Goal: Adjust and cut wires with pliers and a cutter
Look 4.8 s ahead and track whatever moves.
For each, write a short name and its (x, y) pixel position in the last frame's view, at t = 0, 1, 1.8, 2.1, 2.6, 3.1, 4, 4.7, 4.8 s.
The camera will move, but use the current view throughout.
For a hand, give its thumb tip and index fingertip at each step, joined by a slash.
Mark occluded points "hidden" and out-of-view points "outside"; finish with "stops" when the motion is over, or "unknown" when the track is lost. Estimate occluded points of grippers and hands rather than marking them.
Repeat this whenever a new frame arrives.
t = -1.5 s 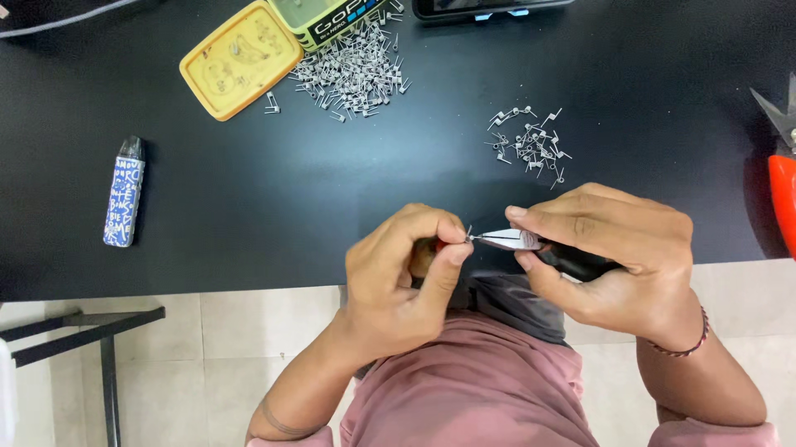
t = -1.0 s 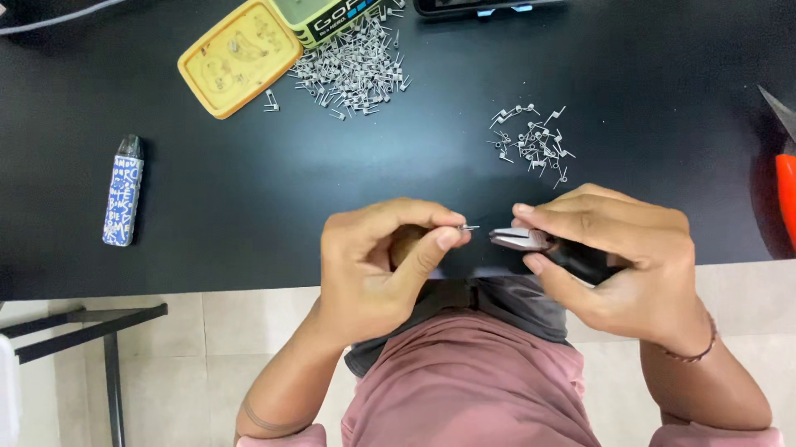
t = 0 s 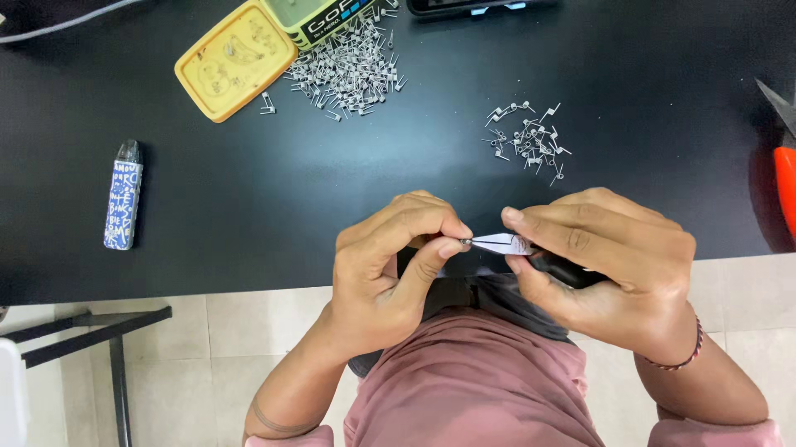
black-handled flat-nose pliers: (535, 252) (521, 209) (504, 264) (506, 262) (512, 264) (502, 262) (662, 164) (704, 155) (704, 155)
orange-handled cutter: (786, 153) (786, 153) (786, 153) (786, 153) (786, 153) (786, 153) (786, 153) outside outside
wooden-handled rod tool with orange collar: (420, 242) (393, 248) (383, 248) (386, 248) (384, 244) (390, 244) (376, 252) (411, 281) (421, 278)
small wire coil: (466, 241) (472, 220) (452, 238) (457, 238) (450, 229) (461, 231) (436, 230) (455, 250) (466, 245)
left hand: (452, 241)/(466, 236) (461, 228)/(460, 196) (440, 234)/(447, 228) (444, 236)/(452, 230) (436, 224)/(442, 221) (443, 229)/(451, 223) (431, 224)/(443, 229) (442, 247)/(443, 248) (455, 246)/(454, 244)
right hand: (509, 242)/(507, 225) (479, 218)/(494, 204) (489, 241)/(500, 230) (496, 237)/(496, 228) (503, 239)/(506, 229) (498, 241)/(497, 233) (641, 162)/(675, 124) outside outside

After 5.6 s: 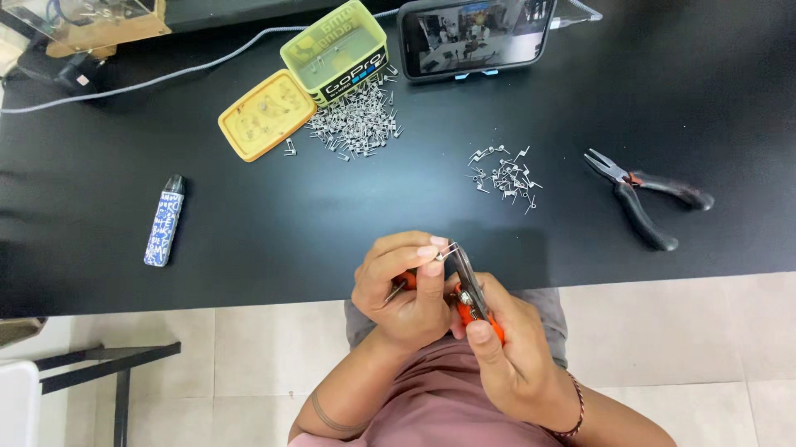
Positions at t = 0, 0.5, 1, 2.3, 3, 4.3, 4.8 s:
black-handled flat-nose pliers: (637, 189) (637, 189) (637, 189) (687, 186) (679, 190) stops
orange-handled cutter: (471, 302) (482, 297) (677, 271) (786, 183) stops
wooden-handled rod tool with orange collar: (407, 281) (406, 280) (322, 216) (315, 217) hidden hidden hidden
left hand: (430, 258)/(427, 257) (432, 255)/(430, 254) (341, 190)/(308, 151) (340, 214)/(330, 192) (467, 326)/(462, 322) (447, 315)/(449, 313) (448, 311)/(439, 305)
right hand: (475, 324)/(443, 300) (480, 312)/(463, 327) (676, 302)/(619, 251) (667, 197)/(672, 170) (668, 195)/(674, 174) (661, 198)/(662, 173) (662, 198)/(665, 175)

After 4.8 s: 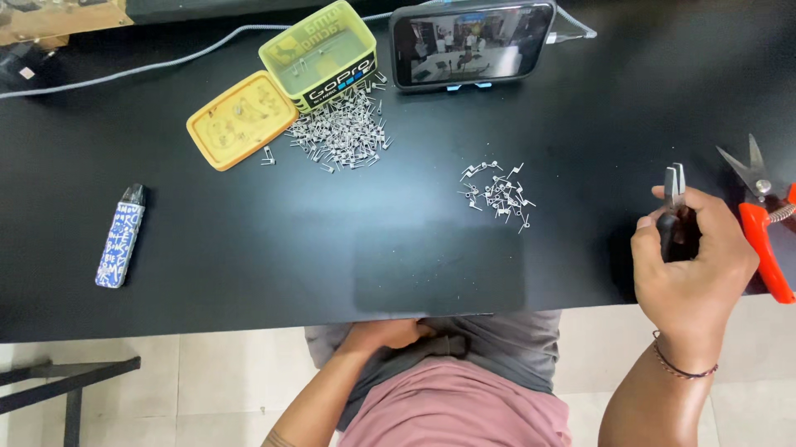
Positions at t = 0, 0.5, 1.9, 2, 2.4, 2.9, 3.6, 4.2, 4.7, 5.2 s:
black-handled flat-nose pliers: (673, 217) (601, 244) (598, 247) (599, 262) (586, 284) (568, 290) (504, 285) (505, 283) (503, 281) (509, 287)
wooden-handled rod tool with orange collar: hidden (433, 364) (450, 300) hidden hidden hidden (411, 277) (426, 256) (421, 262) (416, 268)
small wire coil: (525, 225) (525, 225) (534, 240) (528, 262) (520, 281) (508, 280) (447, 248) (450, 229) (447, 223) (455, 238)
left hand: (434, 327)/(424, 319) (448, 368)/(458, 368) (460, 306)/(483, 267) (477, 306)/(491, 261) (504, 308)/(510, 295) (492, 294)/(506, 282) (441, 270)/(446, 245) (435, 242)/(441, 234) (426, 234)/(436, 221) (449, 265)/(448, 240)
right hand: (654, 219)/(657, 195) (588, 244)/(574, 238) (540, 232)/(548, 242) (533, 257)/(554, 260) (513, 297)/(538, 290) (498, 292)/(520, 289) (479, 287)/(475, 253) (487, 285)/(478, 250) (487, 280)/(478, 249) (494, 287)/(478, 258)

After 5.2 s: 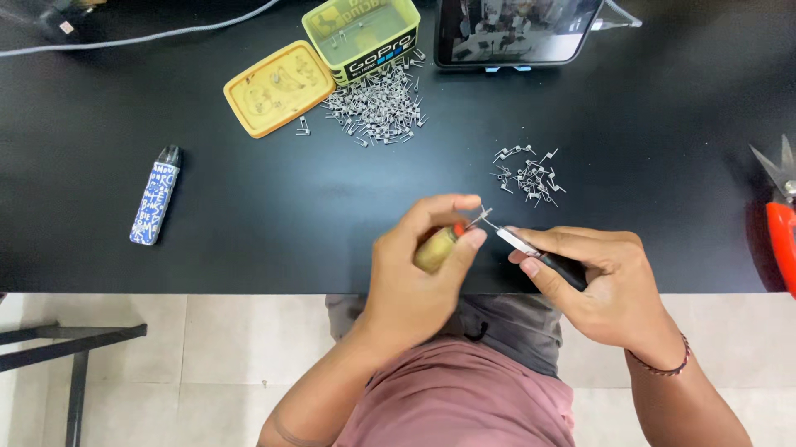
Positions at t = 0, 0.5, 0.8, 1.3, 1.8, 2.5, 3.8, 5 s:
black-handled flat-nose pliers: (545, 258) (550, 261) (548, 256) (549, 258) (549, 265) (541, 267) (560, 305) (562, 300)
wooden-handled rod tool with orange collar: (448, 238) (471, 234) (466, 236) (471, 242) (476, 247) (465, 253) hidden hidden
small wire coil: (484, 215) (491, 222) (492, 217) (497, 221) (496, 232) (491, 240) (500, 280) (490, 289)
left hand: (481, 237)/(481, 213) (472, 238)/(491, 223) (477, 227)/(487, 216) (484, 232)/(489, 221) (477, 245)/(496, 233) (481, 239)/(500, 235) (487, 276)/(497, 268) (487, 291)/(474, 286)
right hand: (522, 263)/(508, 235) (523, 262)/(507, 234) (526, 259)/(511, 236) (526, 259)/(509, 234) (525, 265)/(510, 240) (518, 269)/(502, 245) (538, 285)/(544, 274) (532, 279)/(535, 264)

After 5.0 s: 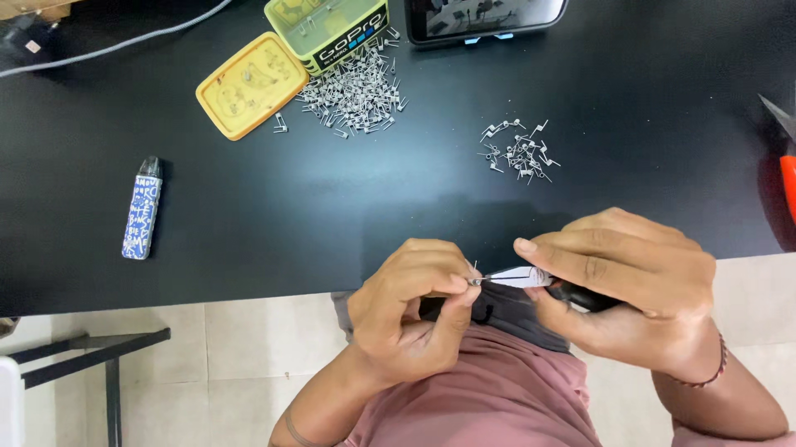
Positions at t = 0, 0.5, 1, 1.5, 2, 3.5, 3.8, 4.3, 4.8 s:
black-handled flat-nose pliers: (553, 286) (553, 273) (549, 262) (533, 270) (528, 243) (506, 277) (507, 281) (514, 288) (515, 279)
wooden-handled rod tool with orange collar: hidden (436, 284) (412, 270) (419, 268) hidden (401, 261) (399, 262) (404, 258) (411, 257)
small wire coil: (475, 281) (474, 272) (461, 258) (462, 266) (462, 242) (456, 255) (454, 255) (455, 252) (464, 251)
left hand: (471, 284)/(455, 281) (457, 279)/(456, 274) (452, 268)/(454, 259) (451, 267)/(456, 260) (450, 245)/(458, 242) (447, 252)/(452, 249) (442, 251)/(444, 248) (442, 247)/(447, 244) (454, 246)/(461, 244)
right hand: (521, 265)/(523, 250) (525, 254)/(518, 242) (516, 273)/(513, 244) (502, 266)/(503, 243) (503, 255)/(491, 227) (499, 262)/(496, 251) (501, 269)/(493, 254) (510, 273)/(506, 259) (513, 261)/(504, 253)

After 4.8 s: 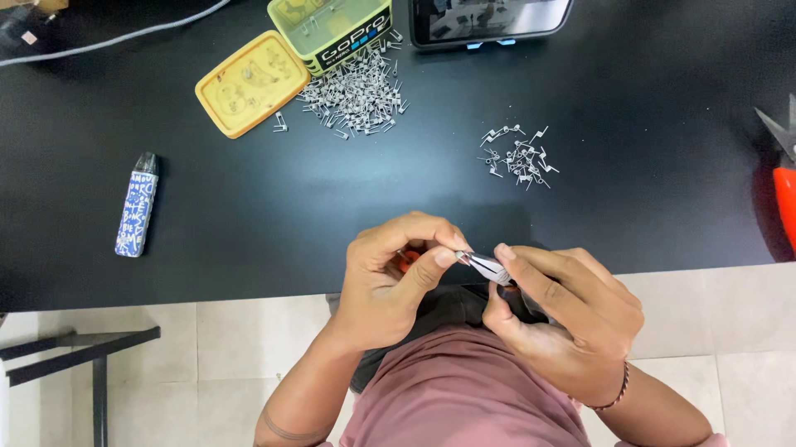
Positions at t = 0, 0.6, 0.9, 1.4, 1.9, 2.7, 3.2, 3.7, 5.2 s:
black-handled flat-nose pliers: (512, 284) (513, 290) (509, 288) (515, 289) (536, 262) (654, 179) stops
orange-handled cutter: (786, 171) (786, 171) (786, 171) (786, 171) (786, 171) outside (556, 299) (487, 307) (767, 212)
wooden-handled rod tool with orange collar: (408, 260) (405, 260) (408, 259) (410, 261) (405, 259) (387, 267) (411, 277) (410, 274) (316, 204)
small wire coil: (461, 255) (458, 253) (458, 254) (460, 256) (458, 255) (421, 249) (446, 256) (447, 254) hidden
left hand: (452, 249)/(459, 248) (448, 249)/(454, 244) (448, 247)/(452, 246) (449, 249)/(457, 248) (446, 247)/(452, 248) (412, 248)/(409, 247) (437, 259)/(435, 254) (435, 259)/(430, 256) (316, 189)/(300, 157)
right hand: (509, 266)/(501, 257) (502, 279)/(497, 262) (504, 272)/(496, 262) (505, 273)/(505, 260) (529, 275)/(542, 250) (774, 172)/outside (574, 323)/(512, 286) (486, 321)/(452, 297) (754, 232)/(743, 187)

